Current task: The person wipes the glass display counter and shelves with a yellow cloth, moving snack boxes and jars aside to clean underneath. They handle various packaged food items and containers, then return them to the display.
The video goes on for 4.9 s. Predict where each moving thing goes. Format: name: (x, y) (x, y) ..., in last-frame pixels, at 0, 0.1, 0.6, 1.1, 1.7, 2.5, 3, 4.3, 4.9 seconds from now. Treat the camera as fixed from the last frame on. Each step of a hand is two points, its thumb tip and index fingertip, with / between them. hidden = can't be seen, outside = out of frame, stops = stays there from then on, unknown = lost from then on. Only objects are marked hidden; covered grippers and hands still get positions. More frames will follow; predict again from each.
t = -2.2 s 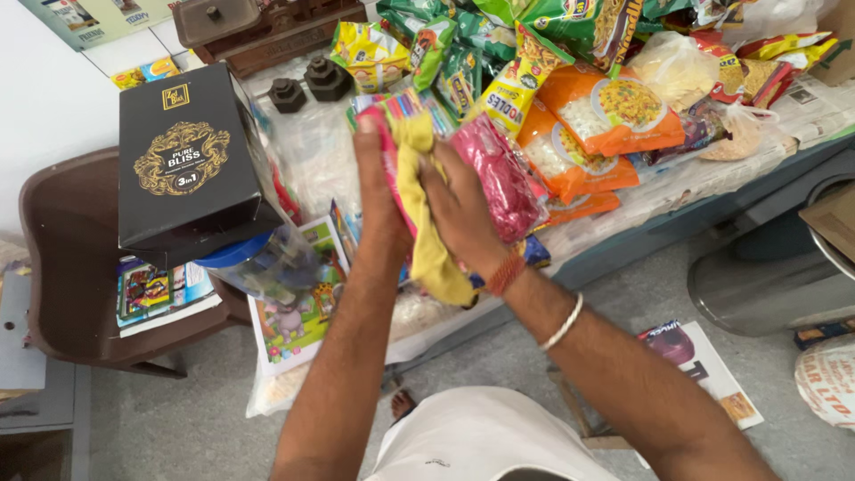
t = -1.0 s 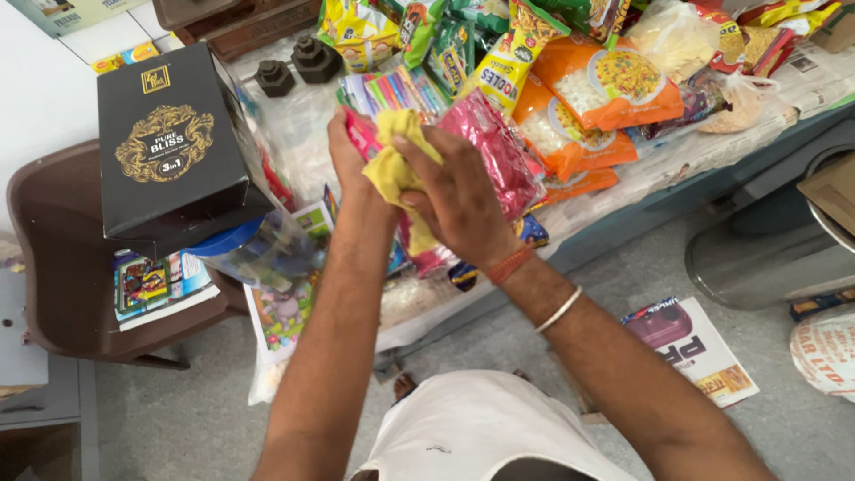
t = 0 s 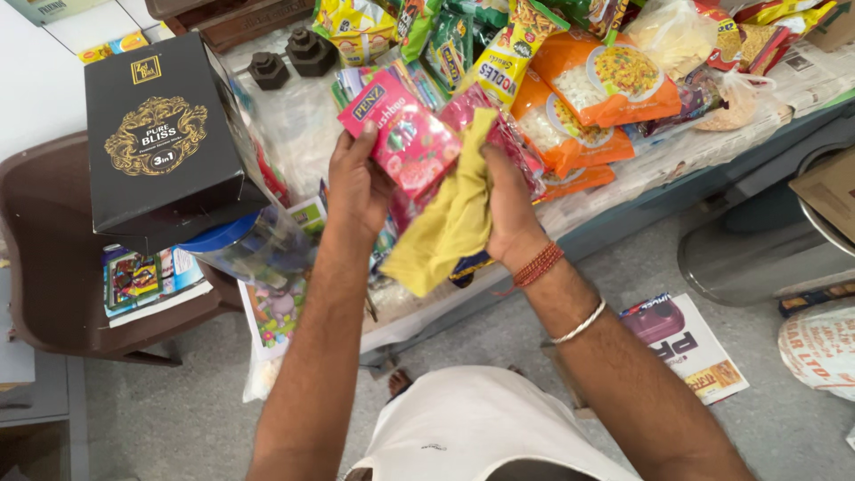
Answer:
yellow cloth: (448, 214) (448, 215) (420, 260) (429, 264) (449, 217) (621, 187) (772, 252) (720, 140) (785, 201)
small pink Penz box: (401, 134) (392, 142) (378, 195) (388, 225) (398, 254) stops
orange Rozana Poha packet: (608, 77) (608, 77) (608, 77) (608, 77) (608, 77) (608, 77) (608, 77) (650, 147) (726, 208)
left hand: (370, 123)/(370, 109) (373, 125)/(362, 109) (368, 166)/(347, 168) (392, 190)/(354, 187) (400, 172)/(389, 165) (592, 232)/(606, 167) (654, 200)/(627, 191) (657, 180)/(650, 168) (675, 194)/(691, 193)
right hand: (482, 145)/(461, 145) (453, 160)/(445, 152) (408, 223)/(417, 198) (416, 229)/(416, 215) (471, 161)/(459, 160) (590, 208)/(634, 153) (767, 243)/(791, 222) (717, 124)/(708, 120) (781, 188)/(764, 183)

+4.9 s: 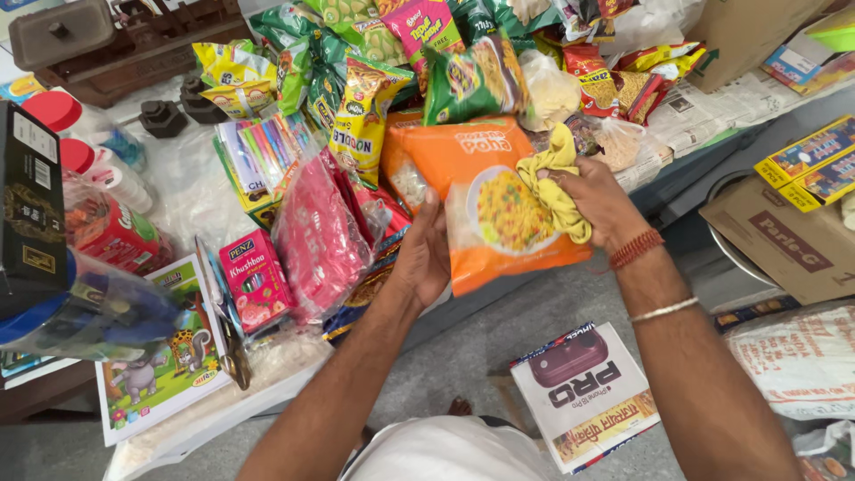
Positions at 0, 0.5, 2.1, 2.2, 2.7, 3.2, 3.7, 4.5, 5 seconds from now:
yellow cloth: (553, 184) (574, 171) (482, 53) (482, 57) (468, 144) (634, 56) (458, 200) (601, 171) (554, 182)
orange Rozana Poha packet: (492, 200) (492, 171) (487, 122) (490, 122) (533, 106) (513, 164) (468, 101) (468, 99) (450, 104)
left hand: (431, 197)/(464, 191) (502, 223)/(490, 181) (518, 208)/(489, 148) (520, 207)/(491, 148) (513, 212)/(491, 161) (514, 214)/(477, 143) (445, 147)/(454, 128) (421, 113)/(442, 91) (431, 122)/(434, 96)
right hand: (545, 174)/(538, 171) (569, 170)/(582, 142) (483, 49)/(499, 55) (465, 58)/(484, 59) (468, 164)/(452, 142) (623, 35)/(660, 13) (479, 222)/(473, 174) (596, 163)/(629, 151) (547, 187)/(584, 164)

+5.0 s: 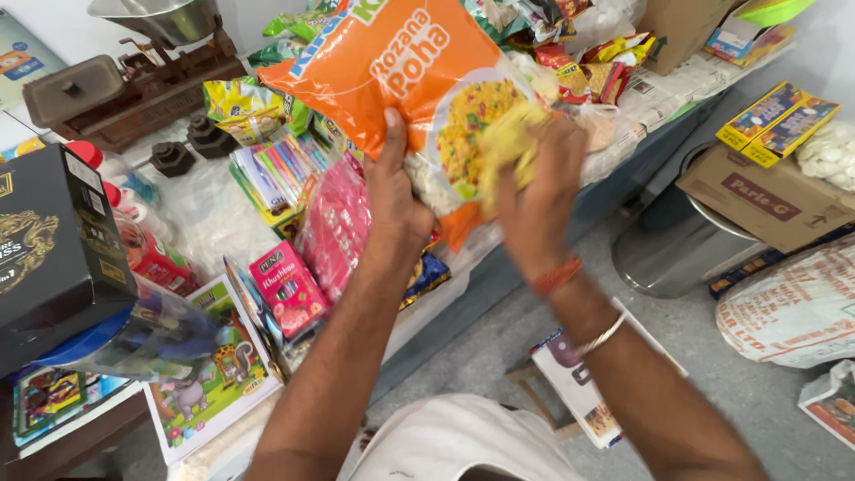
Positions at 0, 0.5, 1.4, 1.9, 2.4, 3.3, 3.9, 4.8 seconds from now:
yellow cloth: (508, 150) (554, 39) (515, 81) (487, 112) outside (537, 14) (542, 103) (466, 232)
orange Rozana Poha packet: (417, 100) (460, 109) (543, 137) (519, 146) (509, 150) (489, 151) (434, 127) (421, 136)
left hand: (394, 112)/(397, 92) (430, 140)/(432, 111) (493, 100)/(494, 120) (478, 148)/(502, 117) (469, 167)/(496, 161) (444, 164)/(466, 161) (386, 138)/(418, 119) (366, 131)/(416, 121)
right hand: (503, 156)/(530, 130) outside (600, 83)/(570, 64) (496, 137)/(488, 85) outside/(529, 1) (559, 23)/outside (539, 92)/(533, 78) (474, 244)/(495, 218)

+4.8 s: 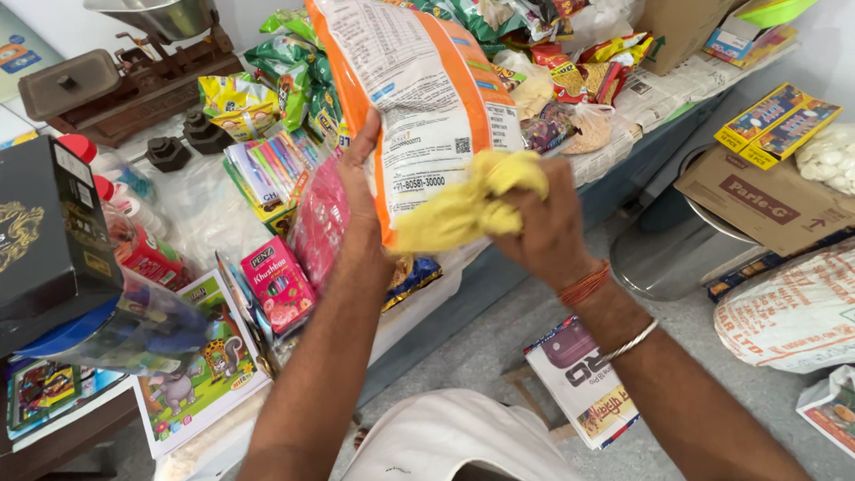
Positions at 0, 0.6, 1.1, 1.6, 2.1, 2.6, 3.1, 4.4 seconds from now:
yellow cloth: (474, 200) (456, 140) (572, 195) (559, 216) (547, 237) (608, 189) (607, 184) (484, 144)
orange Rozana Poha packet: (425, 114) (461, 130) (515, 109) (583, 122) (552, 128) (529, 101) (518, 111) (530, 28)
green noodles packet: hidden hidden (457, 63) (457, 63) (457, 63) (457, 63) (406, 78) (377, 32)
left hand: (373, 110)/(420, 100) (435, 144)/(443, 123) (492, 115)/(492, 96) (561, 144)/(548, 105) (493, 121)/(504, 117) (499, 109)/(502, 102) (379, 102)/(354, 85) (320, 5)/outside
right hand: (482, 212)/(502, 184) (482, 143)/(479, 92) (567, 188)/(556, 171) (616, 171)/(588, 148) (616, 144)/(570, 126) (575, 155)/(577, 143) (577, 158)/(574, 142) (470, 117)/(469, 124)

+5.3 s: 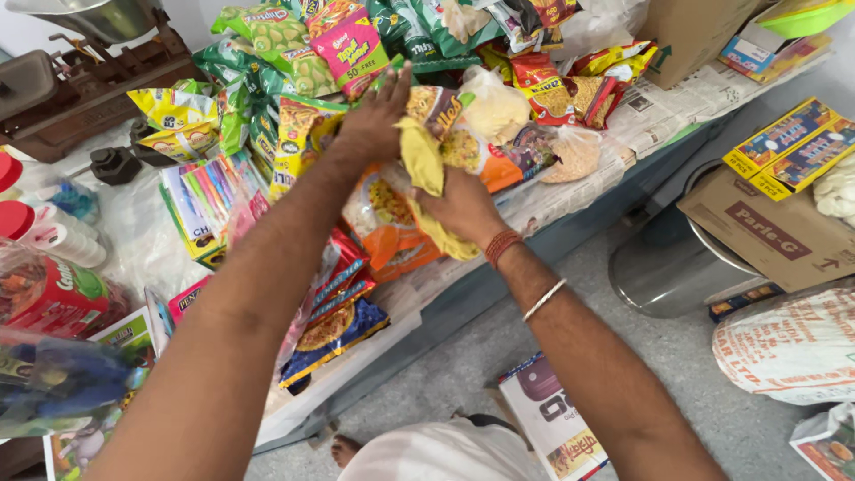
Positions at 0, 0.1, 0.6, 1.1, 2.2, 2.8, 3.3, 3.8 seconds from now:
yellow cloth: (430, 180) (431, 184) (464, 201) (488, 189) (167, 302) (93, 437) outside outside
green noodles packet: (417, 104) (428, 107) (445, 111) (405, 114) (405, 114) (405, 114) hidden hidden
left hand: (434, 129)/(411, 59) (439, 122)/(414, 62) (445, 150)/(459, 99) (459, 146)/(456, 97) (172, 310)/(175, 279) (93, 466)/(83, 429) outside outside
right hand: (414, 190)/(425, 178) (413, 193)/(418, 184) (478, 169)/(450, 176) (507, 177)/(496, 160) (204, 344)/(182, 271) (121, 448)/(107, 405) outside outside

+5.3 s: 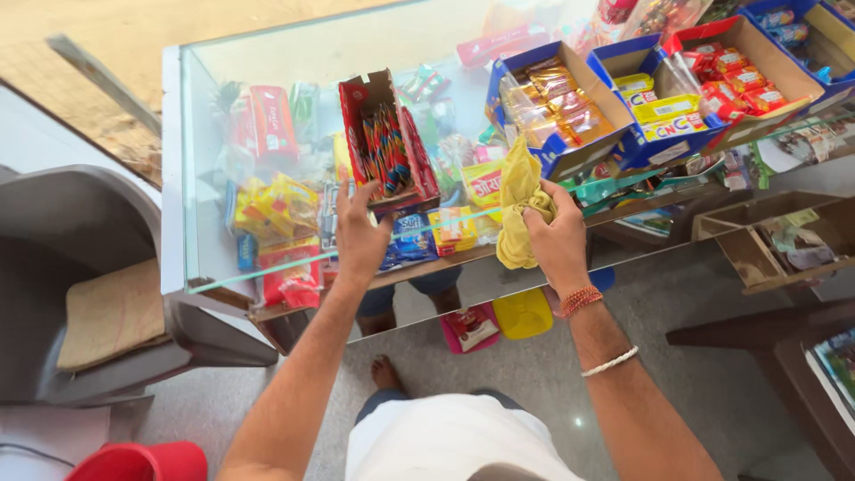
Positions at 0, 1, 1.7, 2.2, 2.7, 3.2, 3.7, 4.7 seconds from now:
yellow cloth: (521, 203) (355, 85) (376, 144) (341, 151) (387, 130) (350, 217) (318, 136) (301, 132)
red KitKat display box: (387, 144) (302, 177) (182, 183) (143, 158) (166, 195) (157, 201) (157, 217) (194, 239)
left hand: (391, 214)/(373, 183) (306, 246)/(278, 241) (235, 258)/(212, 239) (175, 210)/(167, 157) (214, 245)/(195, 167) (180, 169)/(196, 156) (212, 164)/(267, 162) (272, 194)/(264, 134)
right hand: (527, 209)/(534, 182) (370, 95)/(367, 65) (383, 122)/(366, 114) (348, 145)/(347, 127) (369, 149)/(361, 124) (320, 209)/(314, 178) (298, 150)/(312, 111) (281, 110)/(285, 108)

